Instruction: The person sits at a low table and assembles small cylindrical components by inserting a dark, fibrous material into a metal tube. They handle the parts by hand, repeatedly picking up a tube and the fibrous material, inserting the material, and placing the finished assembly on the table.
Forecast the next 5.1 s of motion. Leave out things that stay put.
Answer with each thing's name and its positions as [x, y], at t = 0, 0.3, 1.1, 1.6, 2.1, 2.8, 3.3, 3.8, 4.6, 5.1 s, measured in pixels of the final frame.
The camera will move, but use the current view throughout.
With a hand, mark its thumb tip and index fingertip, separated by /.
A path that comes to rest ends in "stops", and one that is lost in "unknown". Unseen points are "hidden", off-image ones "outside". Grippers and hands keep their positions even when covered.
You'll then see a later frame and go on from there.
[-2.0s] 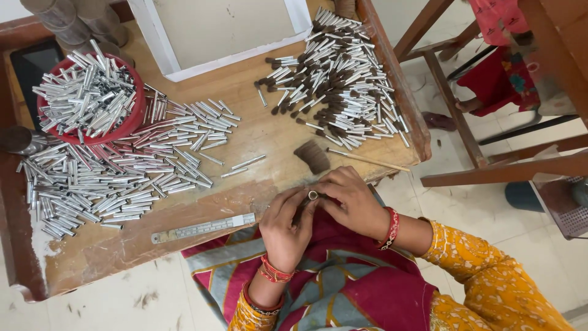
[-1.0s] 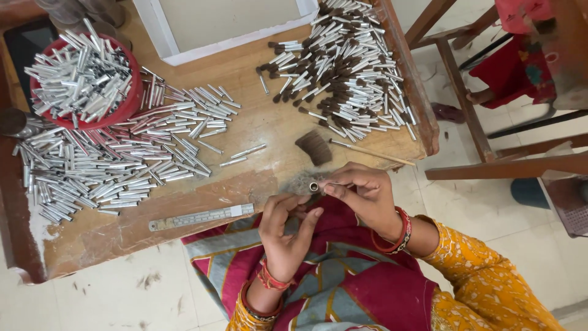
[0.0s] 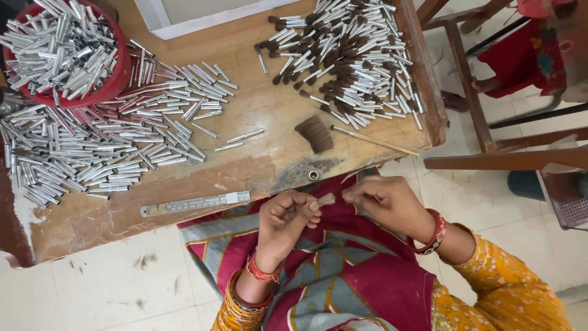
small tuft of brown bristles: [326, 200] [337, 204] [336, 196] [346, 191] [324, 197] [325, 208] [323, 209] [323, 201] [329, 203] [328, 205]
silver metal tube: hidden hidden hidden hidden [305, 202] [321, 209] [319, 209] [317, 201] [316, 201] [321, 203]
left hand: [312, 205]/[315, 205] [324, 208]/[324, 207] [293, 193]/[298, 188] [220, 116]/[211, 109] [296, 201]/[302, 194] [310, 203]/[307, 199] [309, 204]/[305, 199] [306, 200]/[303, 197] [307, 202]/[302, 195] [310, 203]/[308, 199]
right hand: [358, 192]/[350, 188] [343, 216]/[332, 188] [346, 207]/[337, 201] [358, 201]/[348, 195] [339, 205]/[333, 198] [337, 209]/[332, 202] [331, 212]/[326, 203] [330, 206]/[320, 193] [334, 216]/[326, 188] [334, 212]/[322, 201]

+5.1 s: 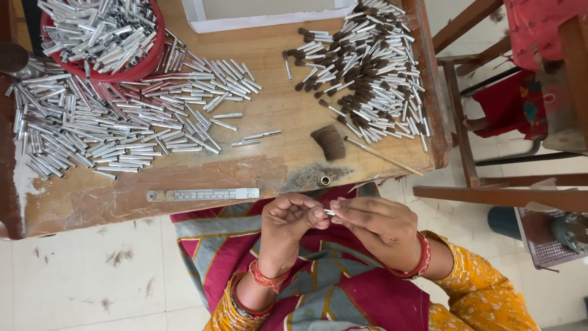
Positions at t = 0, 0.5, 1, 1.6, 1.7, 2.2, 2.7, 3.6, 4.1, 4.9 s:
small tuft of brown bristles: [336, 214] [332, 206] [339, 208] [318, 191] [314, 188] [297, 173] [326, 193] hidden hidden [273, 198]
silver metal tube: [328, 212] [325, 207] [325, 203] [299, 186] [300, 186] [295, 179] [321, 189] [324, 198] [316, 211] [282, 197]
thin wooden stick with metal tip: [384, 156] [384, 156] [384, 156] [354, 205] [352, 205] [372, 187] [385, 151] stops
steel ruler: [203, 194] [203, 194] [203, 194] [203, 194] [203, 194] [203, 194] [203, 194] [203, 194] [203, 194] [219, 186]
left hand: [318, 212]/[315, 207] [318, 210]/[314, 205] [322, 207]/[321, 197] [302, 190]/[300, 182] [305, 191]/[302, 183] [304, 192]/[299, 183] [324, 204]/[321, 194] [329, 208]/[322, 196] [275, 217]/[277, 211] [259, 211]/[252, 192]
right hand: [343, 221]/[335, 209] [333, 229]/[335, 203] [348, 207]/[352, 192] [371, 212]/[351, 199] [364, 214]/[347, 200] [375, 198]/[359, 182] [339, 192]/[337, 178] [337, 196]/[336, 190] [325, 215]/[321, 209] [296, 206]/[285, 195]

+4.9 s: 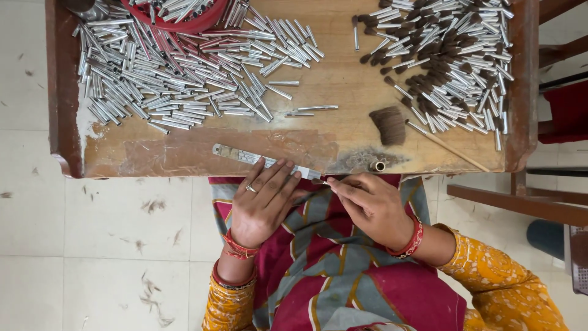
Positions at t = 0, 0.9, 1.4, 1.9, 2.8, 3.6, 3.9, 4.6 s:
small tuft of brown bristles: [317, 182] [322, 188] [344, 194] hidden hidden hidden hidden hidden
silver metal tube: [326, 183] [334, 195] [343, 201] [359, 212] hidden hidden hidden hidden
thick bundle of brown bristles: [389, 126] [389, 126] [389, 126] [389, 126] [393, 134] [398, 144] [396, 145] [398, 129]
left hand: [300, 194]/[297, 173] [323, 202]/[305, 185] [336, 207]/[338, 195] [352, 220]/[355, 213] [386, 131]/[386, 112] [393, 154]/[404, 115] [391, 155]/[401, 120] [389, 148]/[381, 118]
right hand: [339, 194]/[330, 182] [339, 203]/[340, 191] [355, 217]/[357, 208] [365, 206]/[366, 206] [421, 174]/[405, 157] [406, 175]/[404, 165] [406, 175]/[402, 164] [400, 180]/[398, 167]

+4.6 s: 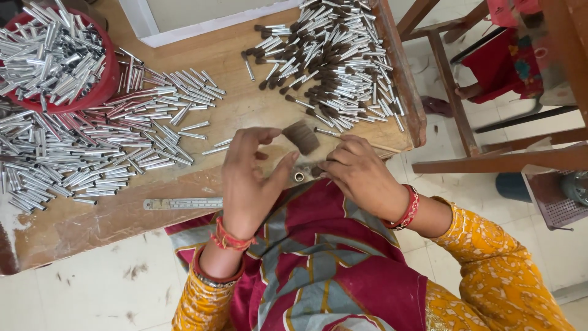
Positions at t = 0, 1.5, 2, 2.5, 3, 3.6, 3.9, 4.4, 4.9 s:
small tuft of brown bristles: [316, 171] [315, 210] hidden hidden hidden hidden hidden hidden hidden
left hand: [295, 156]/[277, 132] [311, 212]/[315, 211] [296, 185]/[295, 171] [297, 185]/[296, 174] [296, 190]/[280, 162] [246, 166]/[242, 153] [210, 154]/[207, 151] [210, 150]/[204, 146] [202, 162]/[197, 151]
right hand: [329, 177]/[321, 167] [327, 211]/[320, 206] [320, 174]/[314, 171] [313, 184]/[306, 170] [309, 197]/[296, 173] [308, 182]/[301, 168] [309, 182]/[304, 168] [312, 180]/[304, 165] [308, 183]/[301, 168]

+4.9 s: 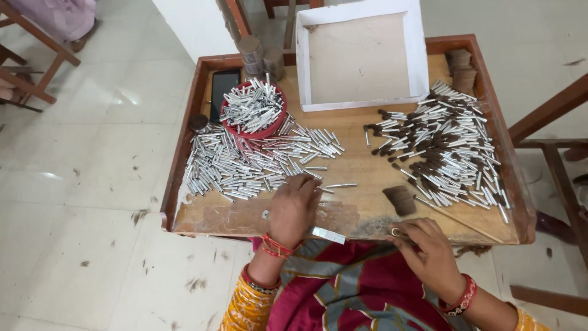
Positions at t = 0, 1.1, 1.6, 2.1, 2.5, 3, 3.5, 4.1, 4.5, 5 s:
small tuft of brown bristles: hidden hidden hidden hidden hidden hidden [398, 262] [401, 260] [395, 270] [385, 266]
left hand: [319, 196]/[319, 187] [406, 246]/[389, 227] [402, 243]/[386, 225] [387, 236]/[384, 225] [386, 236]/[384, 226] [393, 249]/[384, 234] [389, 263]/[398, 264] [385, 260]/[386, 261] [389, 269]/[391, 267] [381, 270]/[385, 269]
right hand: [394, 243]/[392, 227] [405, 245]/[398, 225] [402, 244]/[397, 225] [397, 248]/[391, 223] [394, 238]/[390, 224] [408, 236]/[405, 230] [407, 266]/[403, 258] [423, 288]/[418, 281] [401, 283]/[394, 257] [399, 282]/[391, 264]

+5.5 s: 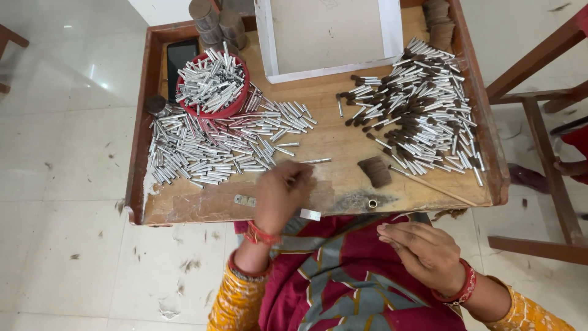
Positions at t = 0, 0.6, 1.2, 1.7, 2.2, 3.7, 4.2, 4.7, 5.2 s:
small tuft of brown bristles: [380, 230] [381, 228] [371, 229] [372, 237] [361, 234] [372, 234] [375, 230] [377, 229] hidden
silver metal tube: hidden hidden [363, 232] [369, 239] [358, 234] [367, 234] [365, 230] [362, 225] [331, 201]
thin wooden stick with metal tip: [433, 187] [433, 187] [433, 187] [433, 187] [433, 187] [433, 187] [433, 187] [433, 187] [411, 216]
left hand: [309, 177]/[310, 172] [278, 142]/[270, 138] [353, 224]/[351, 218] [358, 231]/[357, 228] [351, 228]/[349, 224] [357, 231]/[356, 227] [354, 231]/[350, 226] [363, 232]/[361, 220] [332, 206]/[330, 199]
right hand: [389, 238]/[385, 227] [390, 236]/[386, 225] [382, 242]/[379, 232] [382, 242]/[377, 233] [372, 241]/[365, 229] [377, 241]/[370, 227] [369, 250]/[373, 220] [375, 231]/[376, 220] [412, 223]/[402, 208]

